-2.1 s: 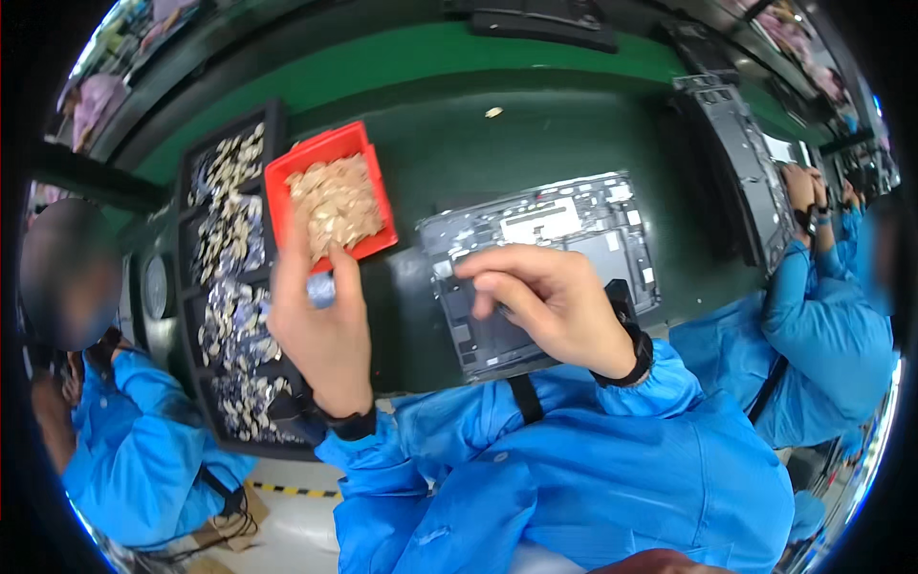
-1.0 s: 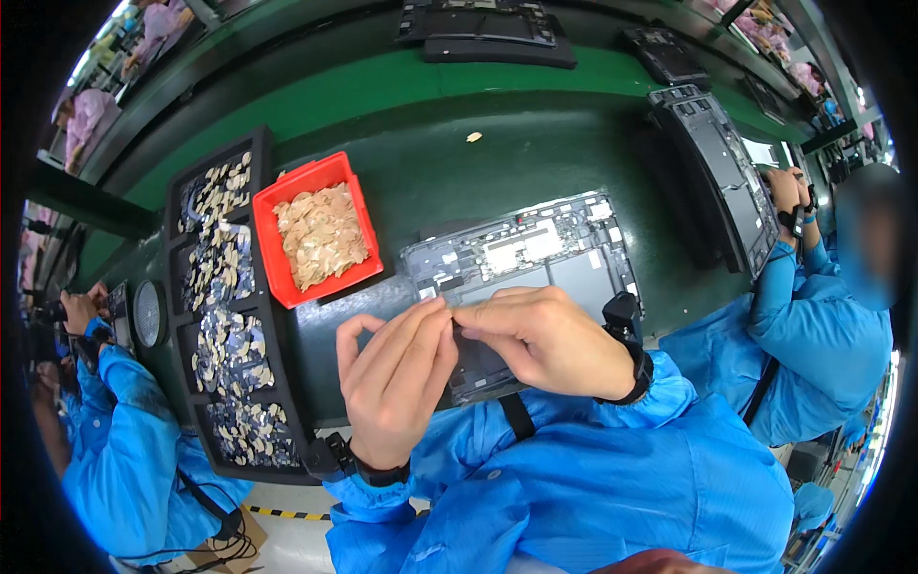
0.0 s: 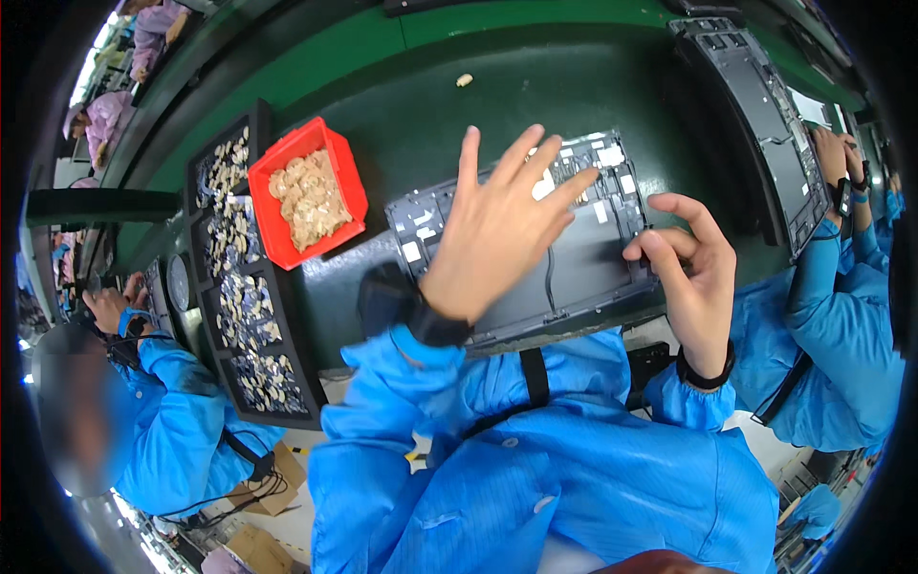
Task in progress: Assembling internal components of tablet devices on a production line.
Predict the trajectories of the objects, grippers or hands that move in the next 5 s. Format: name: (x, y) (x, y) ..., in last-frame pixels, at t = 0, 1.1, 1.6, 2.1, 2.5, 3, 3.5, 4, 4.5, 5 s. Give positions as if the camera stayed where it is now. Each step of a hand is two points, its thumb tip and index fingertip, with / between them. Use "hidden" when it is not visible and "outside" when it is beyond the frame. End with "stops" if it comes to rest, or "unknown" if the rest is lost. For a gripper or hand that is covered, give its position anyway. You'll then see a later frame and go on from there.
small black flex cable: (644, 244) (584, 241) (584, 241) (587, 247) (589, 252) (633, 262) (618, 255) (620, 256) (625, 261) (623, 251)
left hand: (567, 222)/(585, 179) (541, 286)/(553, 249) (542, 285)/(553, 247) (549, 281)/(562, 242) (556, 274)/(566, 238) (605, 289)/(618, 262) (599, 282)/(612, 262) (606, 279)/(614, 260) (617, 278)/(622, 259) (623, 329)/(616, 249)
right hand: (649, 236)/(640, 223) (587, 237)/(589, 244) (587, 237)/(589, 244) unknown

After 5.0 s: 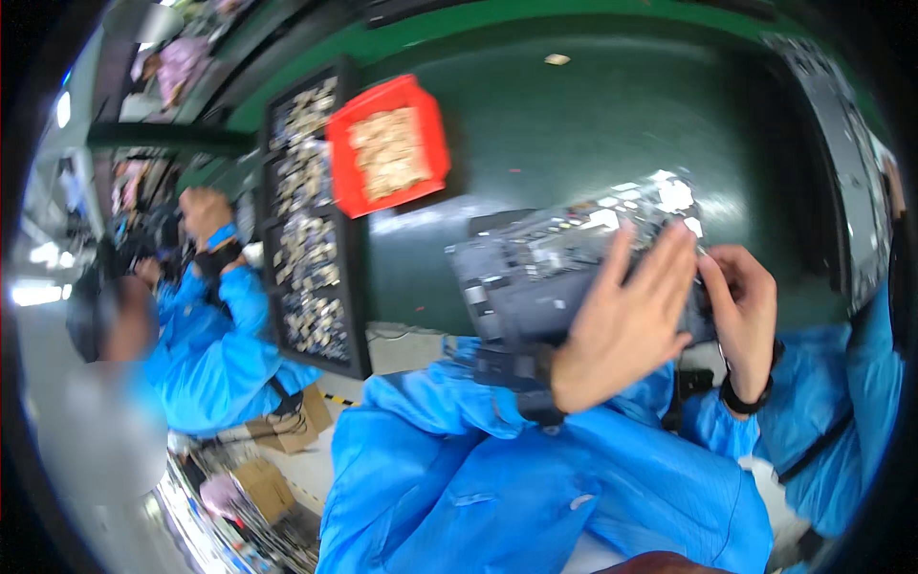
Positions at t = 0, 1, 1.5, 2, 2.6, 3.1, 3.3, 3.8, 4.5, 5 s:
open tablet chassis on foam pad: (577, 270) (584, 275) outside outside (341, 22) stops
open tablet chassis on foam pad: hidden outside outside outside outside (731, 96) (613, 177) (573, 189) stops
small black flex cable: (690, 261) (689, 242) hidden hidden hidden hidden hidden hidden hidden hidden
small black flex cable: hidden hidden hidden hidden hidden hidden hidden (269, 227) (421, 230) (430, 240)
left hand: (675, 342)/(684, 258) (649, 368)/(692, 301) (570, 326)/(575, 276) (567, 317)/(571, 294) (560, 311)/(561, 294) (354, 271)/(338, 258) (331, 228)/(308, 217) (268, 235)/(262, 229) (386, 228)/(388, 208) (426, 267)/(405, 240)
right hand: (702, 259)/(702, 260) (718, 261)/(718, 259) outside outside outside unknown

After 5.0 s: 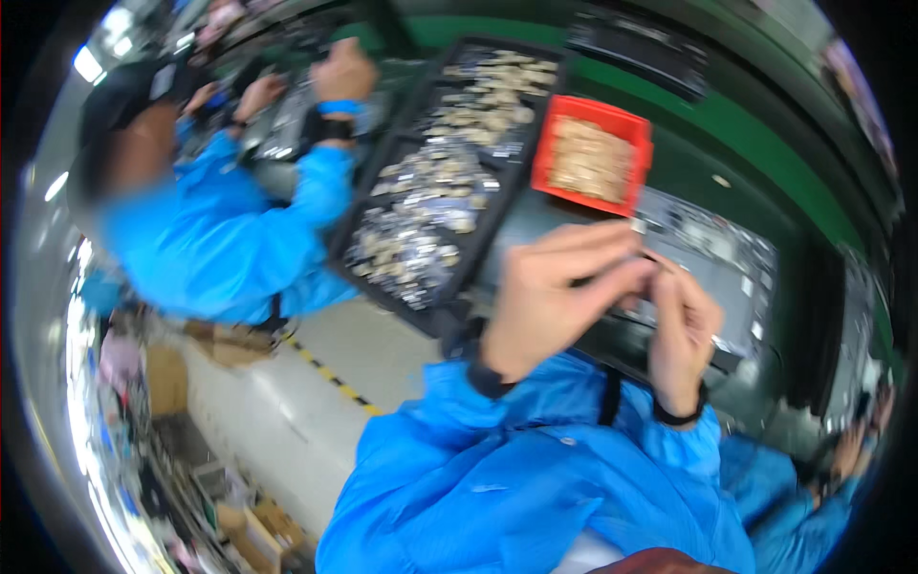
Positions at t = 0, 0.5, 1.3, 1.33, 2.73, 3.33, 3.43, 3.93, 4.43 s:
small black flex cable: (647, 257) (668, 233) (657, 231) (664, 234) (706, 241) (773, 338) (769, 359) (736, 338) (734, 337)
left hand: (638, 274)/(638, 245) (648, 254)/(640, 243) (648, 214)/(645, 205) (649, 213)/(646, 205) (676, 221)/(661, 216) (720, 288)/(746, 246) (711, 293)/(738, 252) (691, 336)/(728, 327) (686, 345)/(719, 329)
right hand: (666, 276)/(643, 251) (679, 248)/(668, 221) (655, 249)/(666, 218) (658, 250)/(661, 225) (706, 261)/(703, 234) (766, 341)/(768, 326) (769, 354)/(768, 350) (741, 340)/(739, 338) (738, 342)/(735, 348)

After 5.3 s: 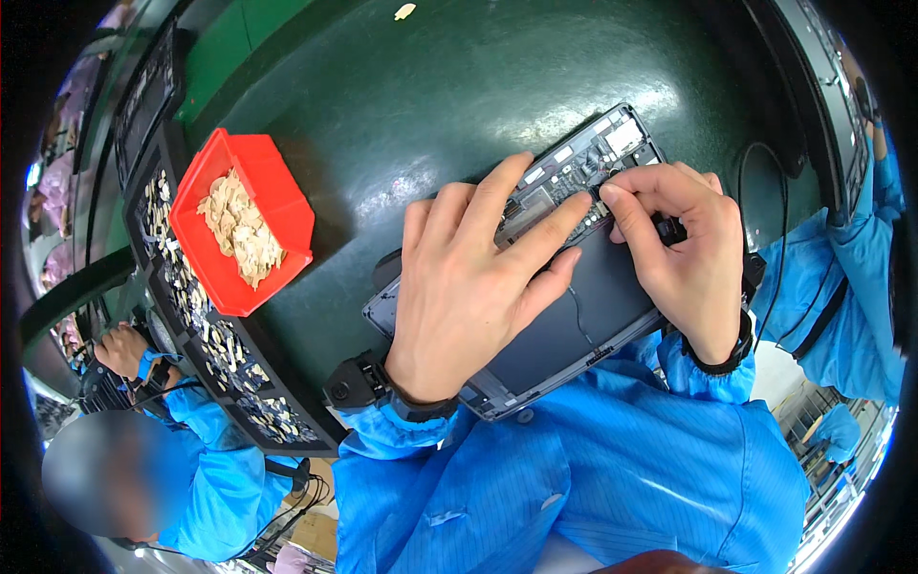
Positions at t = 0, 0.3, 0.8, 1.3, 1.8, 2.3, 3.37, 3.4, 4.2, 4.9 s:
open tablet chassis on foam pad: (528, 265) (528, 265) (528, 265) (528, 265) (528, 265) (526, 251) outside stops
open tablet chassis on foam pad: (823, 100) (823, 100) (823, 100) (823, 100) (823, 100) (823, 100) (823, 100) (823, 100) (777, 66) (530, 170)
small black flex cable: (600, 195) (603, 199) (635, 196) (649, 213) (653, 214) hidden hidden hidden hidden hidden
left hand: (555, 258)/(578, 202) (556, 250)/(587, 200) (584, 252)/(601, 195) (635, 244)/(648, 222) (633, 245)/(655, 223) (650, 306)/(636, 208) (571, 327)/(568, 271) (573, 329)/(573, 275) (663, 407)/(668, 373) (222, 305)/(212, 294)
right hand: (614, 196)/(617, 195) (611, 192)/(615, 192) (673, 170)/(686, 114) (712, 166)/(714, 127) (699, 173)/(698, 138) (674, 199)/(672, 197) unknown

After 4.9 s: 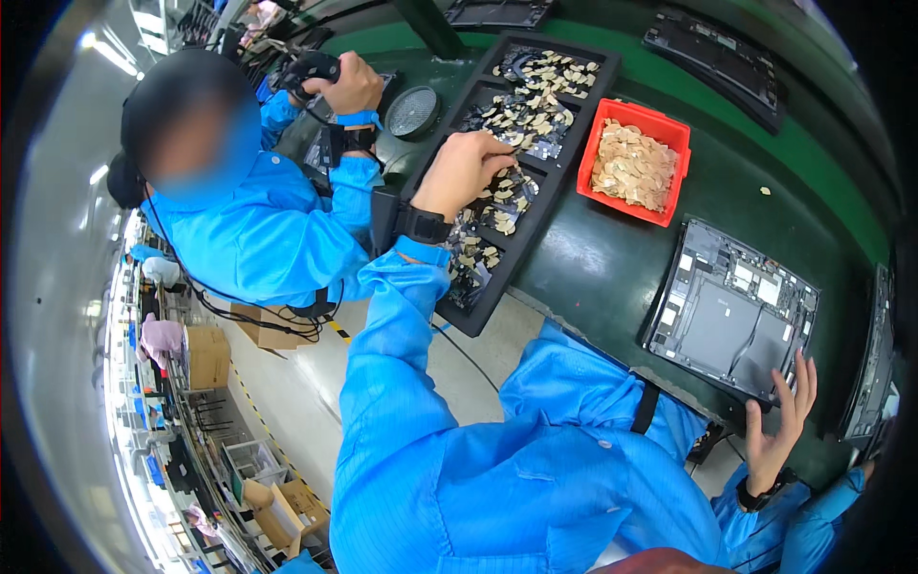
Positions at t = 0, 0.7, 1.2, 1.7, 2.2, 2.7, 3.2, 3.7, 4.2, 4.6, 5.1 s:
open tablet chassis on foam pad: (734, 313) (701, 362) stops
small black flex cable: (514, 152) (704, 270) (700, 284) (694, 287) (715, 274) (699, 298) (714, 282) (798, 376) (759, 347) stops
left hand: (509, 162)/(507, 148) (687, 335)/(702, 295) (681, 295)/(687, 262) (676, 275)/(681, 261) (691, 297)/(715, 274) (687, 299)/(695, 283) (712, 272)/(704, 272) (762, 323)/(790, 302) (726, 360)/(749, 339) stops
right hand: (753, 402)/(776, 373) (713, 286)/(706, 263) (708, 303)/(704, 282) (705, 291)/(697, 272) (707, 294)/(698, 285) (698, 311)/(689, 296) (713, 296)/(725, 254) (807, 369)/(807, 362) (769, 350)/(766, 352) stops

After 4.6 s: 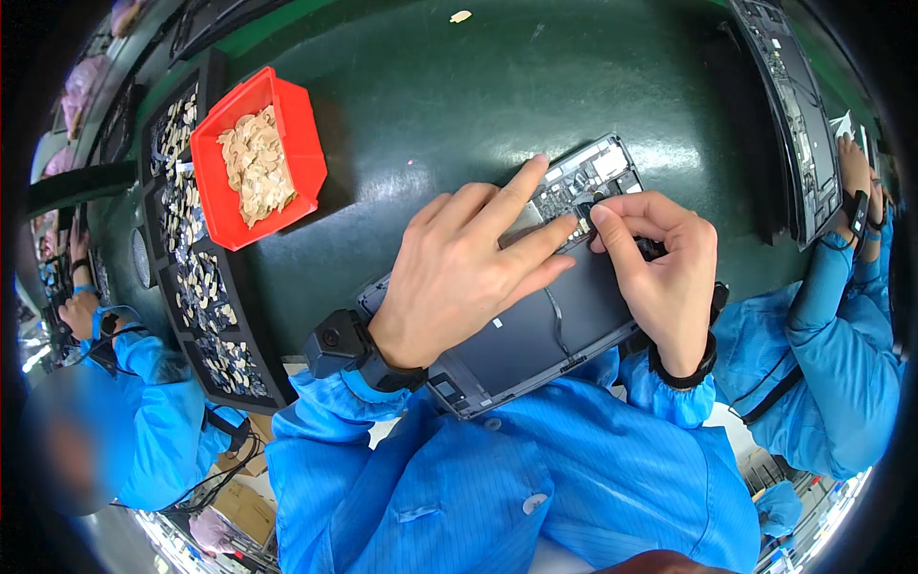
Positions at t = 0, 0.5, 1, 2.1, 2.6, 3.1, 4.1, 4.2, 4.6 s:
small black flex cable: (587, 214) (589, 213) (592, 216) (595, 216) (618, 208) (590, 210) stops
left hand: (551, 264)/(559, 224) (552, 263)/(559, 223) (551, 262)/(574, 211) (560, 254)/(568, 216) (555, 255)/(571, 213) (549, 257)/(562, 217) stops
right hand: (604, 211)/(605, 215) (602, 211)/(603, 215) (599, 212)/(599, 216) (610, 206)/(606, 214) (640, 208)/(640, 201) (599, 209)/(597, 209) stops

